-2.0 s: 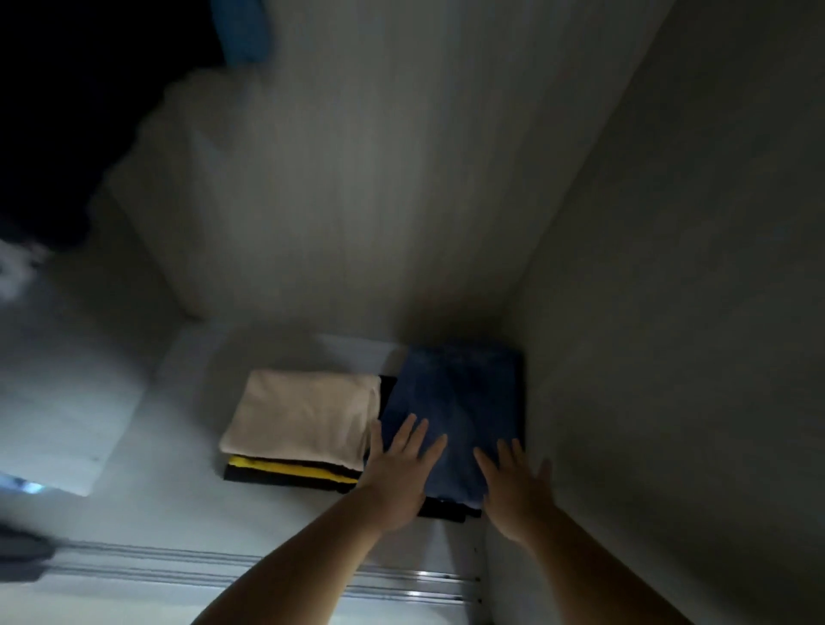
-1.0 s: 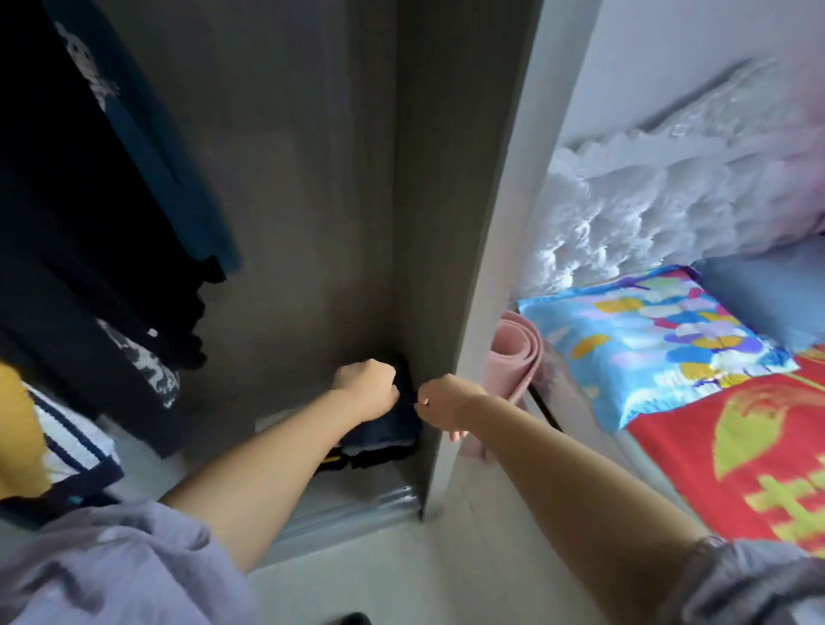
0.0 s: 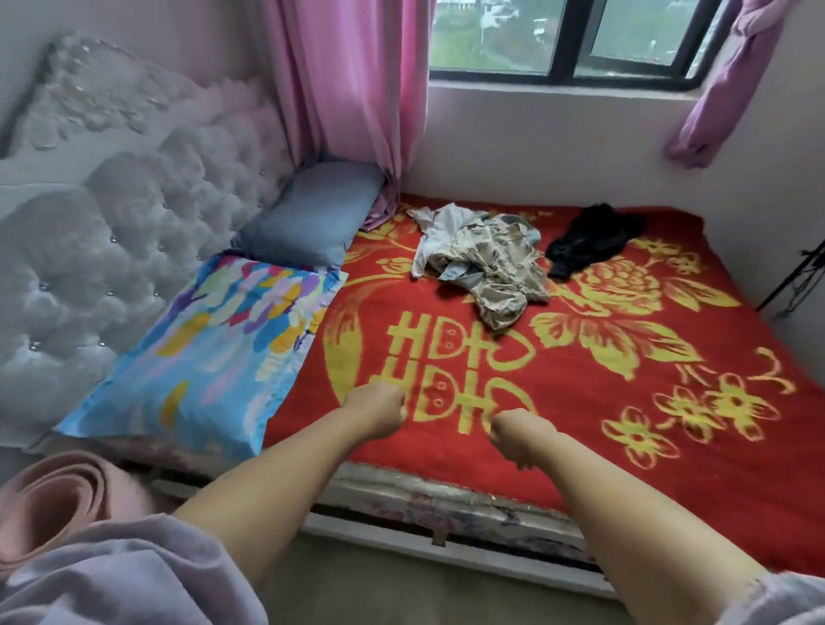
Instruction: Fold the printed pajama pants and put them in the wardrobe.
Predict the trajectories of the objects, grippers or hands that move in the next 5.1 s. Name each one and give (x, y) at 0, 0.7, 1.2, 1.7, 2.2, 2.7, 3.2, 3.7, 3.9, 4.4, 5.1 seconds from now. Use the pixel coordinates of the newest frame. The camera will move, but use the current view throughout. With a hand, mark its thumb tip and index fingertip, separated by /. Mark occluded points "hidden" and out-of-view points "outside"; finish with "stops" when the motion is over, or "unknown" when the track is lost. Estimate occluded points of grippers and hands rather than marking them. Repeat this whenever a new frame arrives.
beige letter-print pajama garment: (496, 264) (496, 264) (496, 264) (501, 286) (512, 243) (546, 220) (529, 212) (515, 218) (525, 211) (509, 200) (566, 171)
left hand: (399, 401)/(390, 412) (484, 363)/(483, 361) (498, 337)/(505, 313) (479, 364)/(477, 366) (506, 243)/(512, 251) (505, 147)/(507, 142) (533, 139)/(536, 156) (527, 71)/(519, 93) (522, 49)/(512, 68) (454, 27)/(466, 46) (520, 136)/(559, 106)
right hand: (496, 429)/(503, 443) (539, 370)/(536, 374) (518, 367)/(518, 359) (519, 367)/(518, 358) (515, 283)/(513, 278) (571, 100)/(560, 93) (578, 112)/(575, 122) (578, 116)/(568, 118) (573, 91)/(560, 94) (587, 127)/(594, 139) (609, 17)/(621, 20)

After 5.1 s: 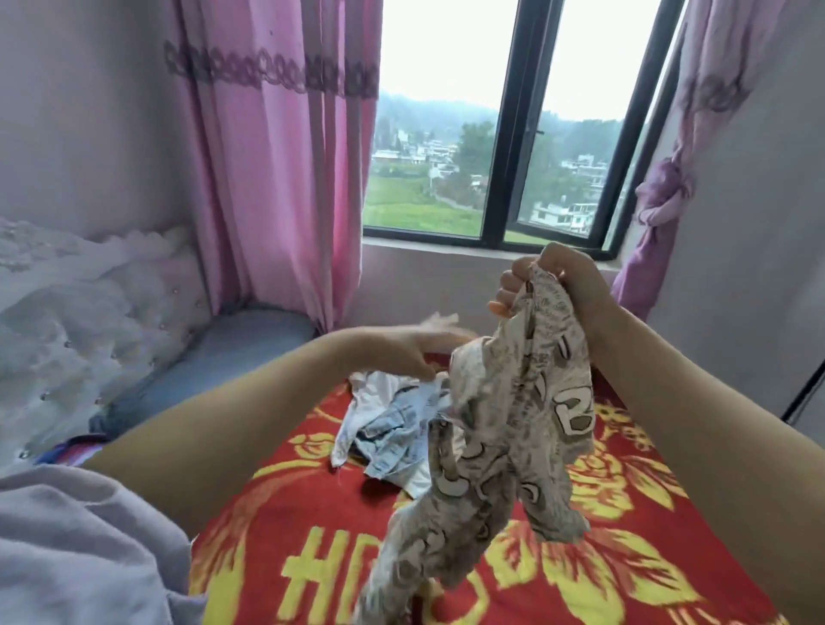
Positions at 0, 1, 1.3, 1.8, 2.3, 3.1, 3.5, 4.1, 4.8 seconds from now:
beige letter-print pajama garment: (496, 432) (431, 452) (442, 437) (464, 446) (437, 439) (418, 444) (419, 444) (432, 464) (490, 444)
left hand: (429, 380)/(478, 340) (481, 357)/(478, 319) (417, 357)/(408, 371) (384, 297)/(390, 308) (398, 306)/(381, 323) (405, 291)/(409, 301) (424, 297)/(418, 282) (424, 290)/(447, 292) (433, 288)/(445, 289)
right hand: (528, 267)/(545, 280) (514, 303)/(496, 314) (539, 258)/(520, 275) (538, 314)/(522, 324) (519, 305)/(533, 313) (470, 274)/(477, 294) (444, 305)/(427, 294) (486, 403)/(488, 400) (599, 423)/(612, 439)

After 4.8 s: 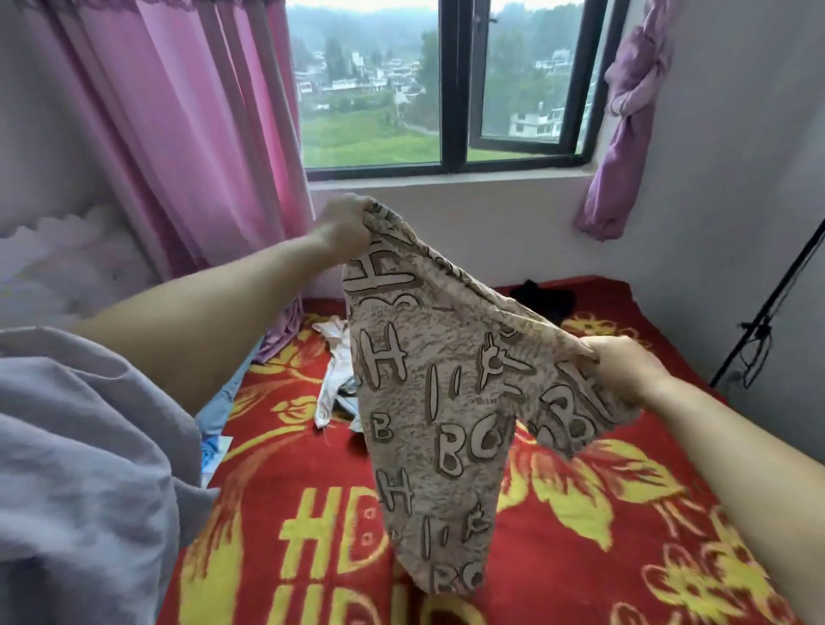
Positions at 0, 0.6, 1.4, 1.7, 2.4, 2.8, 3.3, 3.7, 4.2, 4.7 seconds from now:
beige letter-print pajama garment: (451, 393) (527, 363) (432, 585) (434, 584) (424, 581) (418, 558) (428, 550) (473, 528) (478, 528) (464, 616)
left hand: (357, 230)/(373, 228) (392, 290)/(402, 282) outside outside outside outside (306, 593)/(304, 596) (403, 505)/(404, 481) (388, 571)/(418, 556) (413, 622)/outside
right hand: (566, 352)/(582, 366) (654, 391)/(696, 382) outside outside outside outside/(394, 605) outside (477, 615)/(505, 600) outside/(429, 585) outside

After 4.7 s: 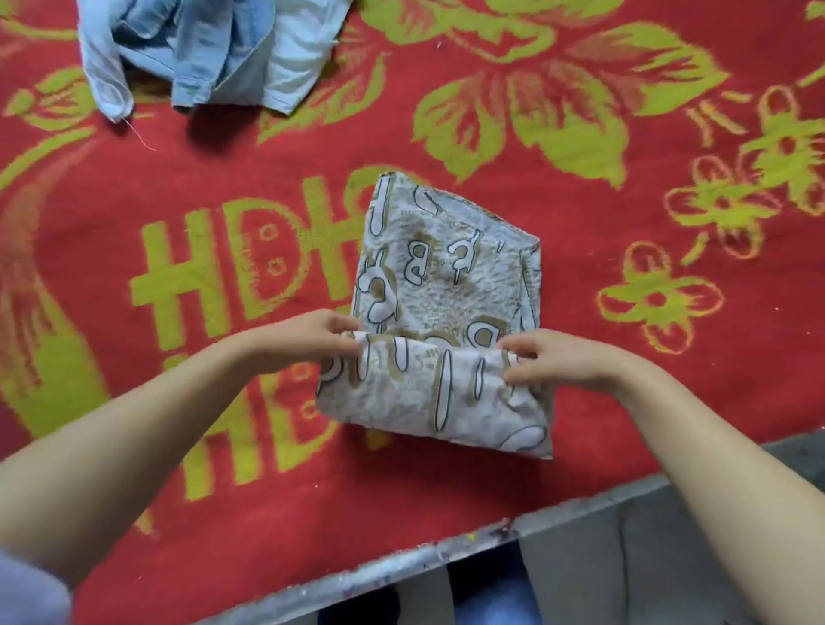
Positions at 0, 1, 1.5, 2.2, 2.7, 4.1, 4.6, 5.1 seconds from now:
beige letter-print pajama garment: (441, 322) (446, 329) (440, 292) (394, 236) outside hidden outside outside
left hand: (368, 351)/(376, 357) (365, 364)/(388, 372) (427, 344)/(413, 275) (313, 258)/(360, 214) outside unknown
right hand: (505, 381)/(487, 374) (522, 361)/(497, 375) (457, 358)/(428, 289) (453, 244)/(398, 218) outside unknown

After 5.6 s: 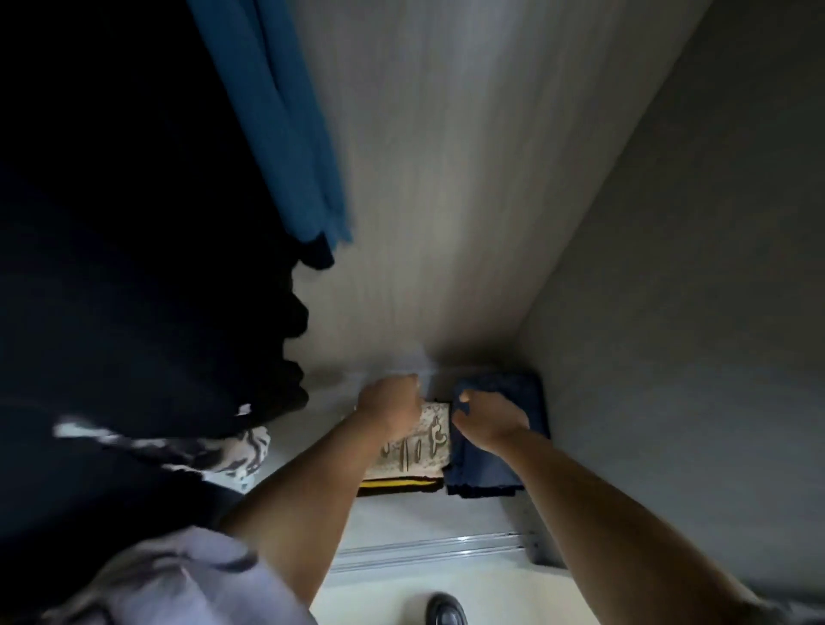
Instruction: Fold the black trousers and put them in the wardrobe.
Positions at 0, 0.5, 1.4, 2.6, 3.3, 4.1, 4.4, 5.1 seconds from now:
left hand: (414, 388)/(415, 388) outside unknown
right hand: (458, 407)/(460, 401) outside unknown

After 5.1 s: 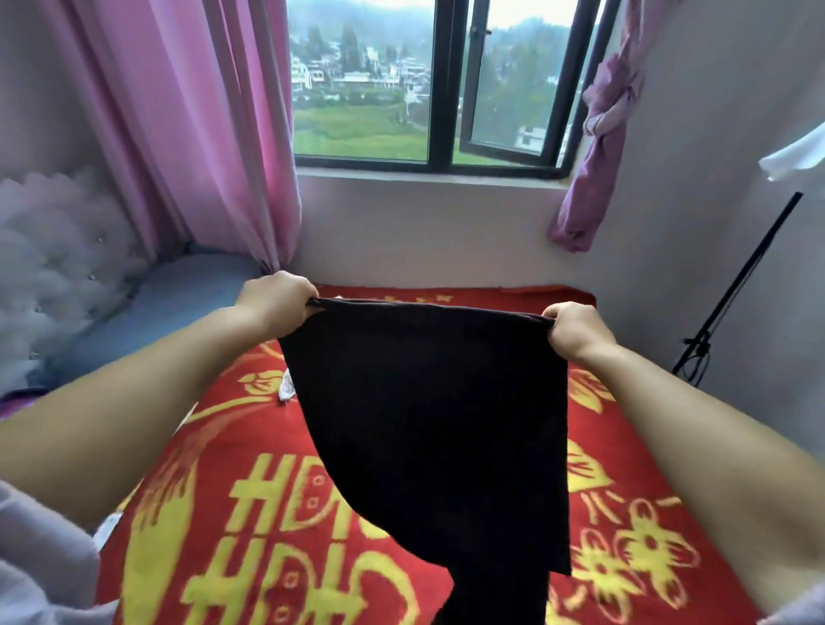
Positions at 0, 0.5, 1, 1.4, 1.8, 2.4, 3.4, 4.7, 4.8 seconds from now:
black T-shirt: (445, 425) (427, 361) (409, 336) (479, 426) (440, 443) (418, 333) (422, 427) (445, 390) (453, 381)
left hand: (321, 302)/(317, 304) (204, 260)/(221, 272) (205, 216)/(215, 214) (489, 275)/(484, 264) (418, 236)/(435, 242) (374, 248)/(343, 204) (462, 277)/(455, 279) (319, 195)/(329, 203) (319, 197)/(330, 210)
right hand: (556, 330)/(539, 333) (647, 296)/(618, 304) (600, 227)/(597, 238) (459, 171)/(460, 173) (437, 382)/(440, 390) (455, 268)/(468, 295) (496, 265)/(471, 269) (586, 250)/(577, 268) (585, 226)/(574, 256)

